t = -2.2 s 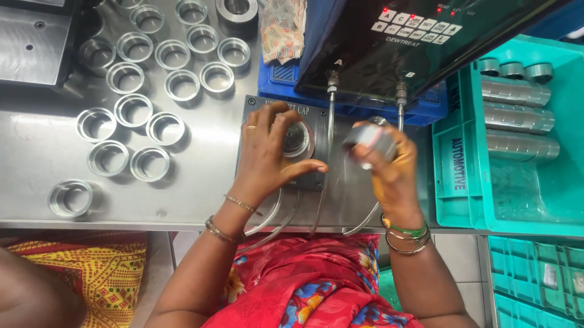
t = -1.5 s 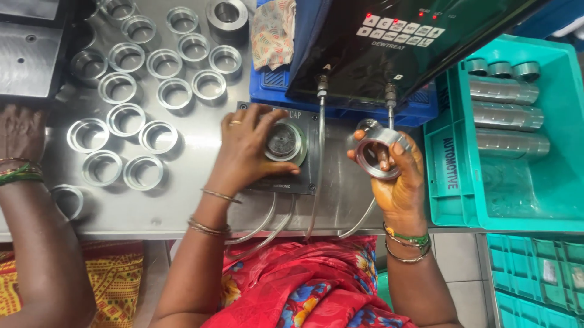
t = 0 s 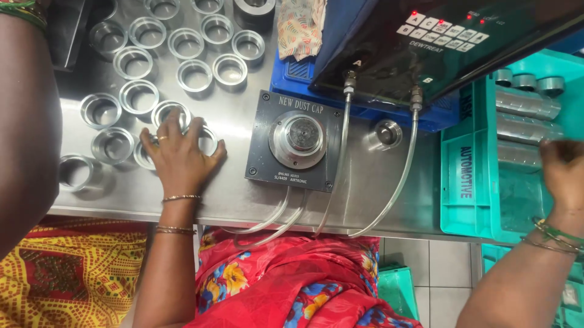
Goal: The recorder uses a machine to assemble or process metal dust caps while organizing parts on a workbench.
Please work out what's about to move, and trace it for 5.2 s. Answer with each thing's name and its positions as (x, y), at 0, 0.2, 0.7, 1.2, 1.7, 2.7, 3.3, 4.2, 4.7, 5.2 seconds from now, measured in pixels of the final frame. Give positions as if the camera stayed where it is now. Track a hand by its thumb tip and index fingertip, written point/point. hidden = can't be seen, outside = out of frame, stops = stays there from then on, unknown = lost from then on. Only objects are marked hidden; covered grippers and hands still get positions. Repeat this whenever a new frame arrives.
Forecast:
silver metal dust cap: (202, 142) (186, 136) (150, 152) stops
silver metal dust cap: (303, 134) (303, 134) (305, 142) (304, 143) (260, 107) (154, 166) (154, 166) (154, 137) (144, 138) (144, 138)
silver metal dust cap: hidden hidden hidden (545, 188) (332, 148) (299, 147) (287, 149) (195, 130) (147, 134) (147, 134)
silver metal dust cap: hidden hidden hidden hidden hidden hidden hidden (345, 142) (291, 139) (306, 139)
silver metal dust cap: (150, 153) (139, 147) (114, 162) stops
silver metal dust cap: (171, 115) (156, 110) (82, 99) stops
left hand: (221, 144)/(200, 122) (208, 139)/(183, 113) (308, 157)/(291, 116) (309, 173)/(295, 122) (291, 134)/(251, 127) (313, 168)/(293, 129) (298, 173)/(277, 125) (214, 134)/(189, 133) (218, 123)/(198, 124) (326, 163)/(307, 117)
right hand: (543, 151)/(547, 154) (503, 181)/(507, 184) (505, 177)/(497, 179) (579, 195)/(558, 191) (305, 151)/(329, 130) (464, 157)/(465, 156) (455, 152)/(458, 146) (327, 153)/(345, 133) (272, 150)/(282, 122) (573, 108)/(568, 118)

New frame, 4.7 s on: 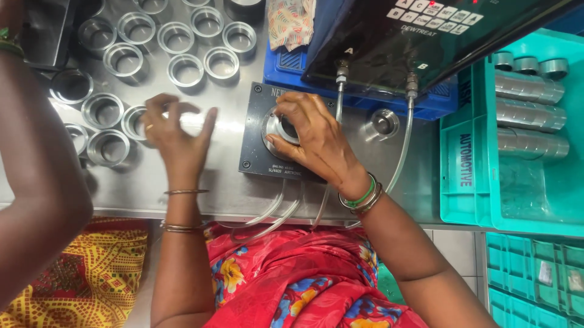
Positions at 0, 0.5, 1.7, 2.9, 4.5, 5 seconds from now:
silver metal dust cap: (287, 128) (308, 128) (309, 141) (150, 123) stops
silver metal dust cap: hidden hidden (554, 146) (292, 129) (186, 149) (151, 159)
silver metal dust cap: hidden hidden hidden hidden (294, 125) (278, 137)
left hand: (215, 113)/(195, 114) (324, 154)/(305, 106) (316, 161)/(307, 109) (274, 133)/(250, 100) (209, 157)/(179, 154) (304, 155)/(277, 117)
right hand: (269, 140)/(279, 111) outside/(579, 107) outside/(583, 134) (555, 137)/(583, 143) (352, 118)/(381, 89) (527, 135)/(530, 153)

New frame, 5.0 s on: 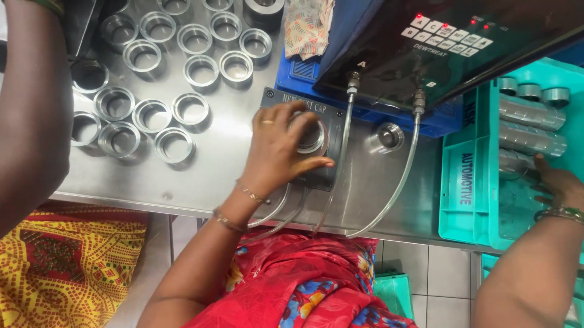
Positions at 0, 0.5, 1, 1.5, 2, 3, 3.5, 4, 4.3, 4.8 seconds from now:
silver metal dust cap: (173, 146) (173, 146) (173, 146) (173, 146) (173, 146) (173, 146) (173, 146) (150, 123) (122, 126) (130, 117)
silver metal dust cap: (307, 135) (315, 139) (276, 102) (234, 129) (199, 97) (191, 98) (191, 98) (174, 91) (137, 90) (139, 78)
silver metal dust cap: hidden (580, 170) (319, 132) (312, 123) (319, 122) (315, 127) (223, 105) (206, 120) (174, 111) (167, 102)
silver metal dust cap: hidden hidden hidden hidden hidden (461, 134) (307, 126) (307, 123) (307, 123) (313, 132)
left hand: (326, 156)/(304, 116) (317, 171)/(308, 115) (303, 131)/(264, 116) (253, 141)/(230, 128) (220, 112)/(198, 92) (325, 150)/(311, 116) (246, 120)/(214, 115) (225, 126)/(209, 101) (195, 115)/(173, 93) (331, 161)/(320, 102)
right hand: (533, 158)/(534, 176) outside (310, 145)/(329, 129) (298, 140)/(317, 101) (553, 155)/(568, 170) (454, 134)/(471, 117) (287, 142)/(303, 104) unknown

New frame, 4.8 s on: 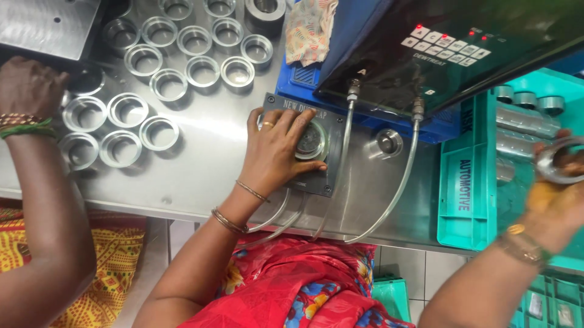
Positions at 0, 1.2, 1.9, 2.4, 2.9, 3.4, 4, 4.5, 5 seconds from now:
silver metal dust cap: (308, 139) (187, 97) stops
silver metal dust cap: (563, 161) (303, 131) (299, 132) (264, 101) (216, 140) (200, 134) (204, 128) stops
silver metal dust cap: hidden hidden (526, 161) (331, 124) (288, 130) (285, 132) (292, 131) (300, 126) (205, 145)
silver metal dust cap: hidden hidden hidden hidden hidden hidden (516, 144) (395, 126) (286, 131)
left hand: (326, 169)/(313, 111) (296, 137)/(274, 102) (315, 164)/(306, 110) (293, 124)/(264, 83) (236, 150)/(217, 127) (218, 137)/(208, 123) (298, 153)/(284, 103) (319, 146)/(308, 100) (235, 153)/(207, 133)

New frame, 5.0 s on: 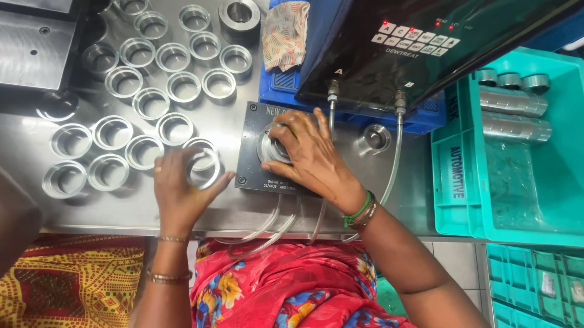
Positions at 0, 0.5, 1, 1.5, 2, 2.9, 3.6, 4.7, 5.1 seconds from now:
silver metal dust cap: (199, 149) (199, 149) (199, 149) (199, 149) (192, 143) (182, 137) (149, 107) stops
silver metal dust cap: (201, 167) (208, 185) (200, 186) (166, 197) (160, 187) (150, 168) (134, 154) stops
silver metal dust cap: (281, 146) (282, 140) (282, 140) (288, 144) (208, 155) (197, 169) (172, 135) stops
silver metal dust cap: hidden hidden (497, 135) (424, 129) (293, 138) (305, 136) (309, 137) (198, 186) (206, 132)
left hand: (232, 173)/(202, 155) (231, 191)/(219, 169) (218, 187)/(212, 175) (308, 161)/(290, 118) (242, 158)/(209, 137) (217, 170)/(203, 146) (329, 163)/(312, 106) (215, 186)/(188, 171) (265, 81)/(246, 50)
right hand: (266, 167)/(274, 131) (497, 111)/(497, 124) (507, 127)/(498, 128) (413, 130)/(428, 129) (272, 146)/(281, 123) (505, 114)/(489, 125) (496, 114)/(491, 115) (489, 88)/(488, 89) (496, 85)/(495, 86)

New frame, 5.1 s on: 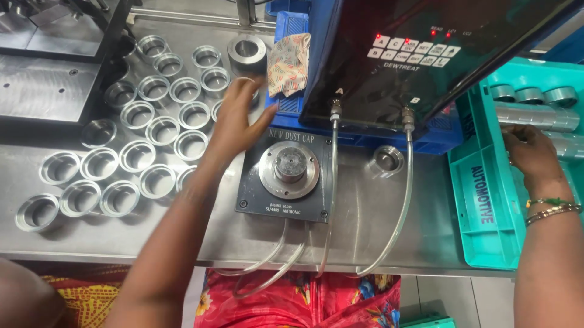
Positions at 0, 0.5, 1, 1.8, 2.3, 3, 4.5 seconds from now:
patterned wiping cloth: (288, 66) (308, 96) (278, 142) (299, 113) (341, 125) (286, 161) (264, 141)
left hand: (276, 111)/(262, 84) (299, 102)/(297, 92) (293, 188)/(292, 154) (351, 128)/(338, 118) (348, 169)/(346, 138) (289, 203)/(293, 176) (279, 181)/(266, 150)
right hand: (504, 133)/(504, 134) (517, 141)/(517, 141) (523, 146)/(524, 148) (531, 145)/(530, 150) (532, 139)/(530, 148) (526, 123)/(522, 134) (520, 135)/(529, 132)

